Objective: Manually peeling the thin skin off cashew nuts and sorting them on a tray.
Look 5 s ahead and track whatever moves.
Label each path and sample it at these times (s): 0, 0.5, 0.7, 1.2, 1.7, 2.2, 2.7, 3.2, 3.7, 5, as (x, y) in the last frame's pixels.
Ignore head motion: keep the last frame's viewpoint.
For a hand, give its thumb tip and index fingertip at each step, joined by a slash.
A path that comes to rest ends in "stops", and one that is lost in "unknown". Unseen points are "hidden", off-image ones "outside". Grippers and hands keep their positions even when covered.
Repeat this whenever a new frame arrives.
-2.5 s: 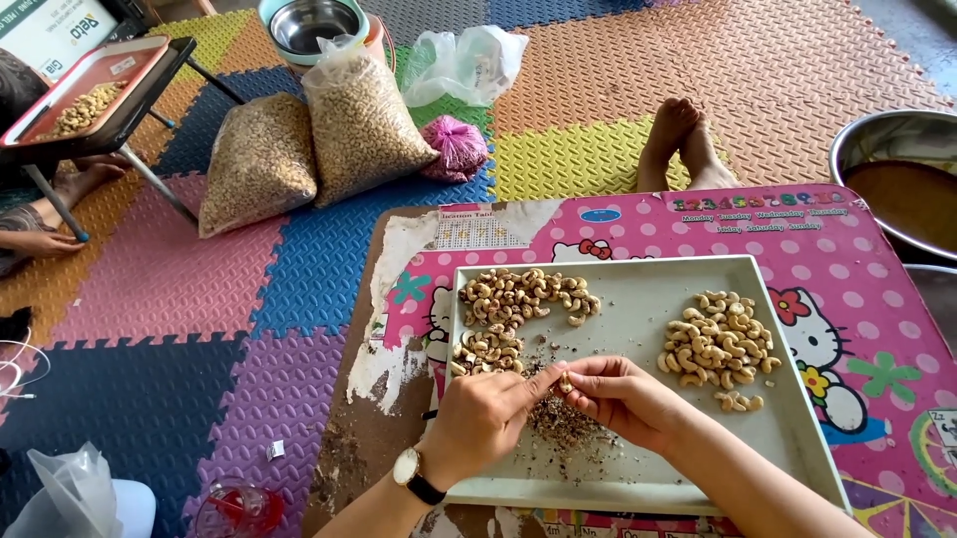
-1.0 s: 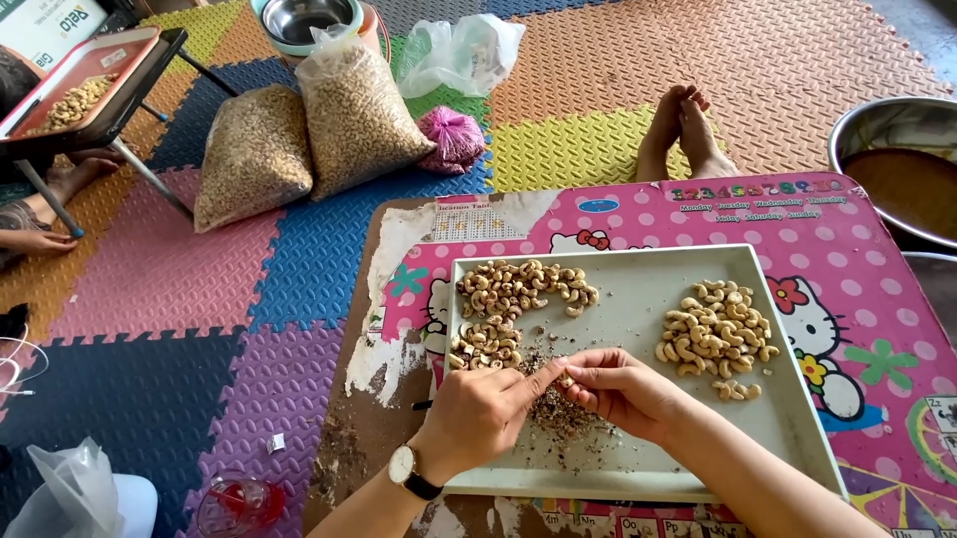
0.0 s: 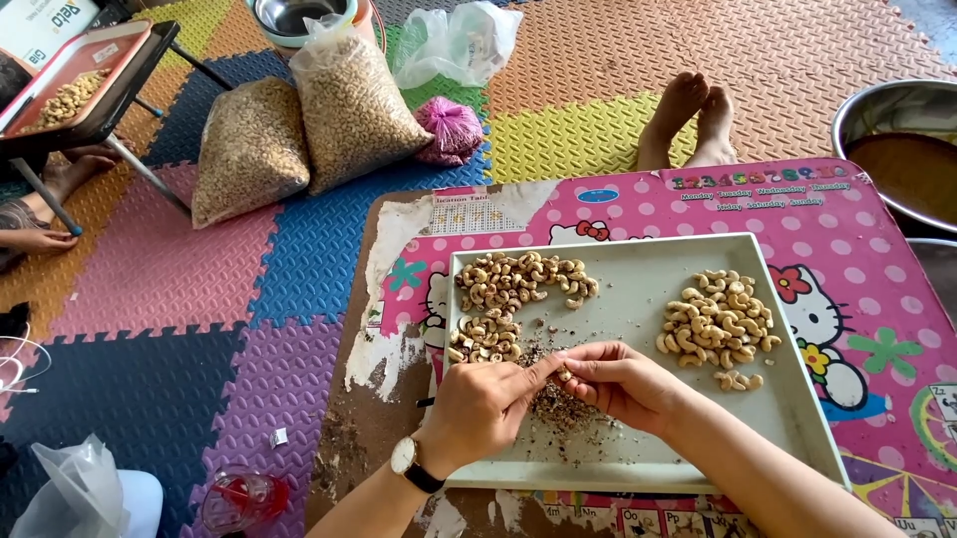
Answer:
small peeling knife: (544, 375) (534, 368) (517, 345) (475, 336) (486, 315) (523, 363) (530, 353) (533, 362) (537, 364) (537, 369)
cashew nut: (564, 372) (555, 371) (567, 361) (601, 334) (667, 381) stops
left hand: (530, 384)/(559, 352) (521, 373)/(549, 341) (516, 356)/(524, 316) (489, 332)/(483, 332) (488, 318)/(480, 320) (525, 366)/(541, 340) (533, 368)/(537, 320) (532, 376)/(546, 332) (519, 380)/(545, 335) (524, 383)/(557, 351)
right hand: (577, 366)/(559, 360) (572, 367)/(558, 363) (556, 380)/(553, 366) (603, 337)/(595, 321) (662, 340)/(651, 317) (566, 360)/(548, 348) (574, 358)/(560, 349) (562, 367)/(548, 351) (557, 375)/(549, 357) (558, 382)/(559, 364)

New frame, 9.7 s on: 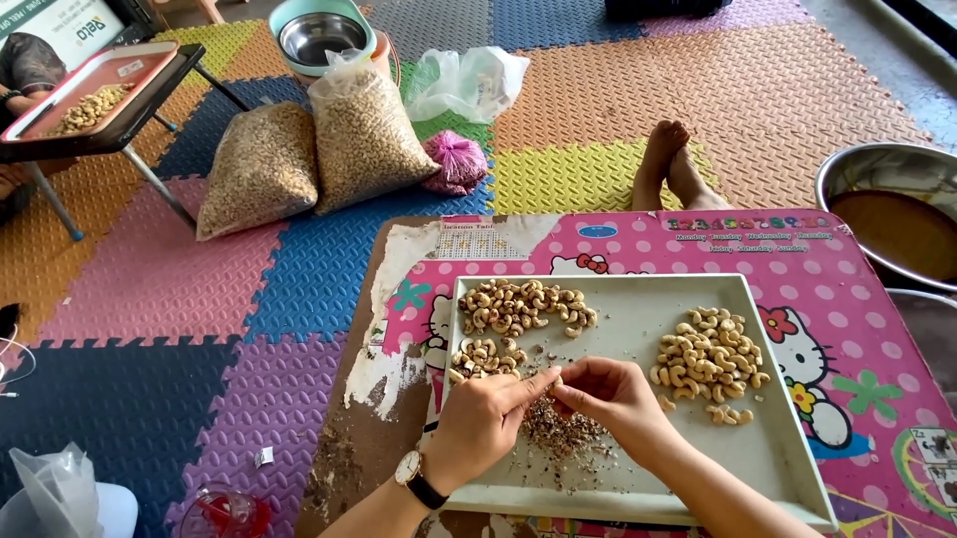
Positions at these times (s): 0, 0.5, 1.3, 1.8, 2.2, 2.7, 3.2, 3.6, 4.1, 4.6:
small peeling knife: (540, 390) (537, 387) (538, 385) (538, 385) (537, 385) (537, 385) (535, 389) (534, 382) (527, 377) (527, 376)

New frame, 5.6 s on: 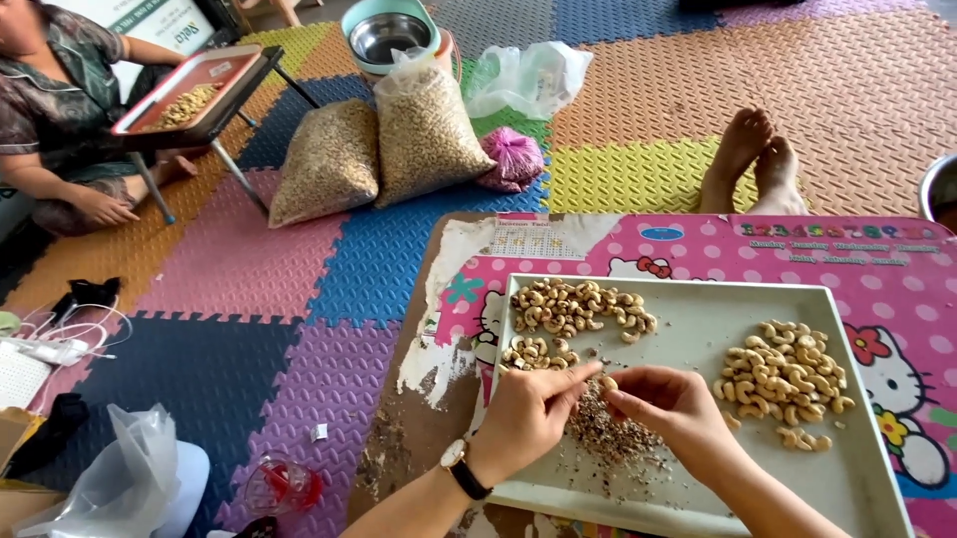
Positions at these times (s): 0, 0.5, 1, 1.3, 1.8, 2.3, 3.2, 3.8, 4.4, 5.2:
left hand: (578, 393)/(600, 364) (583, 394)/(582, 373) (580, 400)/(607, 367) stops

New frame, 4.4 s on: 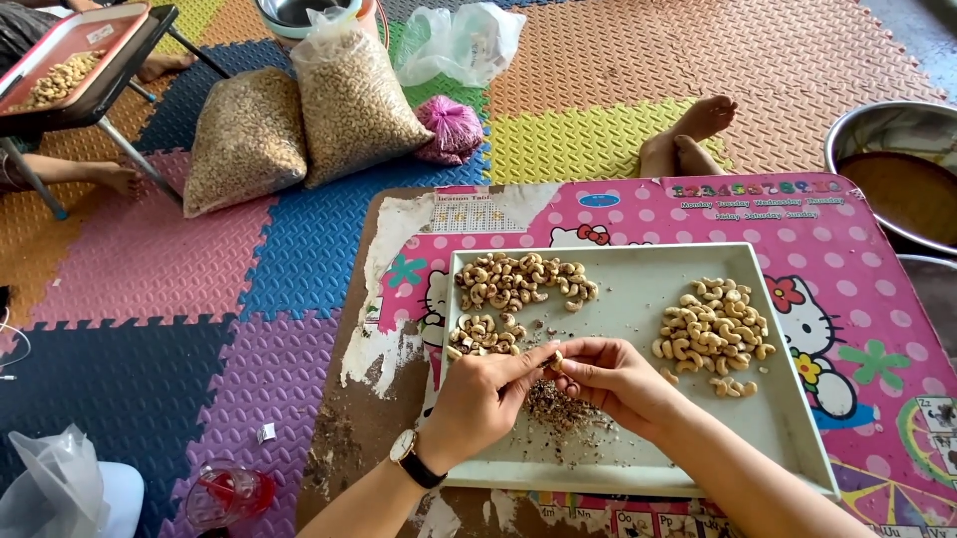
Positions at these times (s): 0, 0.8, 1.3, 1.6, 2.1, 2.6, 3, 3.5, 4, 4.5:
right hand: (569, 367)/(553, 355) (569, 372)/(555, 356) (573, 359)/(559, 341) (576, 360)/(559, 343) (574, 362)/(558, 341) (588, 365)/(572, 345) (587, 362)/(568, 341) (576, 363)/(562, 343) stops

